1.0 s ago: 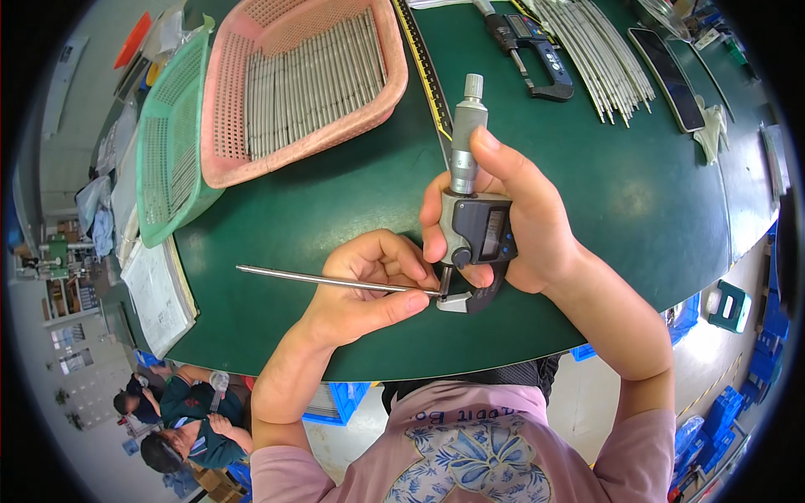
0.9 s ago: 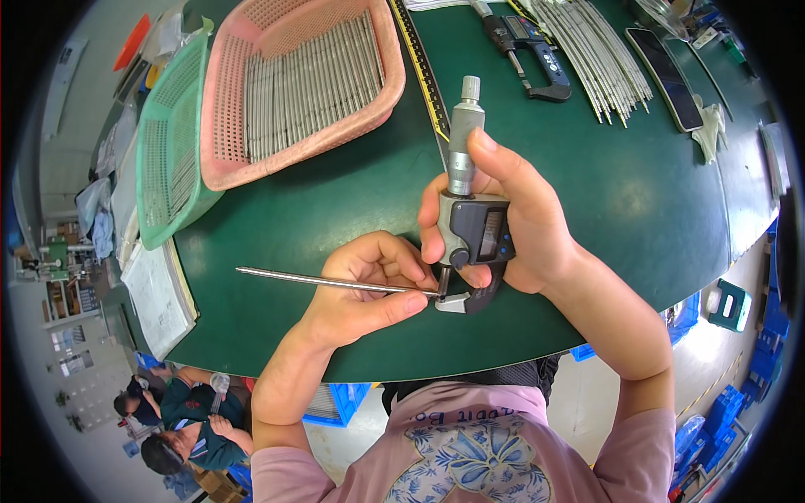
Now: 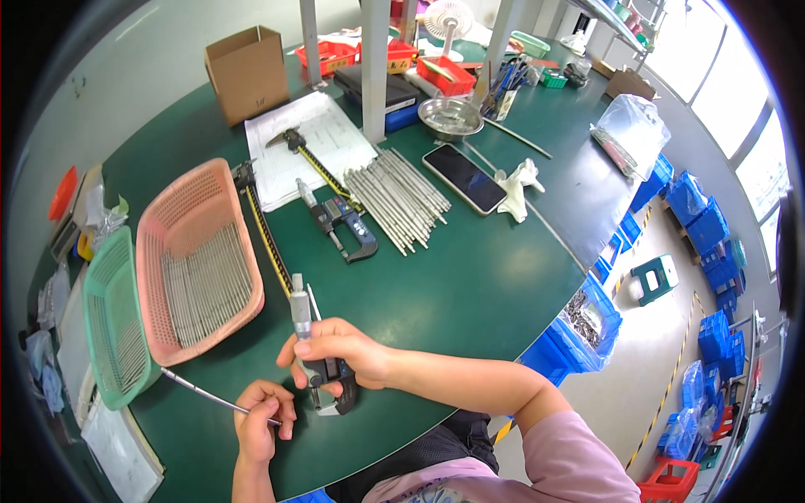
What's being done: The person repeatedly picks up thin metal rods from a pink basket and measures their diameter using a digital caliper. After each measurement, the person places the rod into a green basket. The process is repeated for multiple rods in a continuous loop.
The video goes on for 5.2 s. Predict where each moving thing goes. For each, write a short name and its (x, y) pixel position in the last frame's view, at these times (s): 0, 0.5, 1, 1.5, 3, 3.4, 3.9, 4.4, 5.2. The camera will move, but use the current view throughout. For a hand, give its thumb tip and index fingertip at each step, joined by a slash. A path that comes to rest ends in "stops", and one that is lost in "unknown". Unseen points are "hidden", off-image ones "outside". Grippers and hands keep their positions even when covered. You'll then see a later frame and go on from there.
thin metal rod: (220, 400) (215, 414) (203, 397) (206, 406) (242, 423) (241, 422) (240, 421) (262, 382) (233, 442)
gray digital micrometer: (317, 361) (306, 376) (316, 393) (310, 321) (303, 372) (301, 372) (302, 372) (303, 366) (293, 395)
left hand: (271, 402)/(283, 397) (239, 376)/(266, 381) (241, 380)/(245, 379) (237, 389)/(243, 377) (285, 426)/(291, 421) (284, 429)/(286, 419) (288, 432)/(288, 418) (271, 434)/(282, 416) (269, 418)/(266, 390)
right hand: (300, 338)/(288, 363) (316, 374)/(287, 378) (320, 403)/(297, 384) (312, 289)/(270, 284) (303, 310)/(285, 373) (300, 313)/(282, 374) (299, 314)/(283, 373) (302, 336)/(272, 355) (294, 370)/(271, 392)

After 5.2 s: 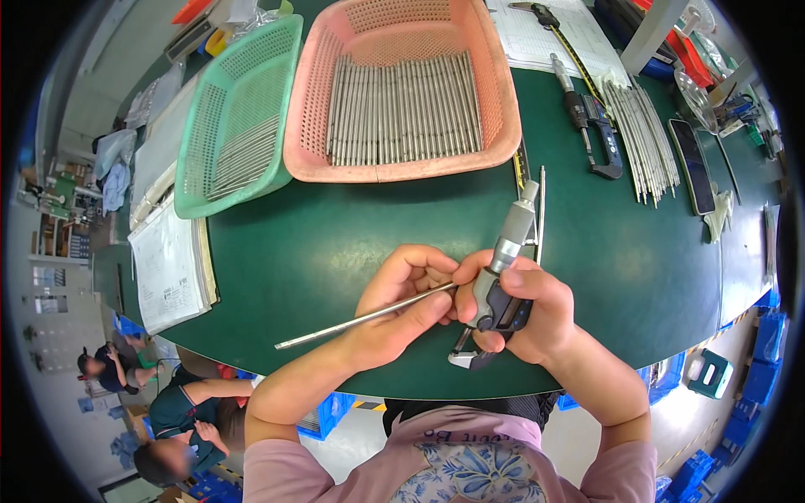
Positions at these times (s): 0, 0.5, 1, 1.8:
thin metal rod: (366, 317) (389, 297) (389, 300) (389, 304)
gray digital micrometer: (498, 292) (532, 262) (525, 268) (526, 272)
left hand: (442, 305)/(452, 267) (444, 303)/(453, 303) (448, 310)/(453, 313) (444, 315)/(447, 318)
right hand: (524, 263)/(462, 273) (570, 194)/(504, 241) (556, 201)/(493, 251) (553, 207)/(487, 262)

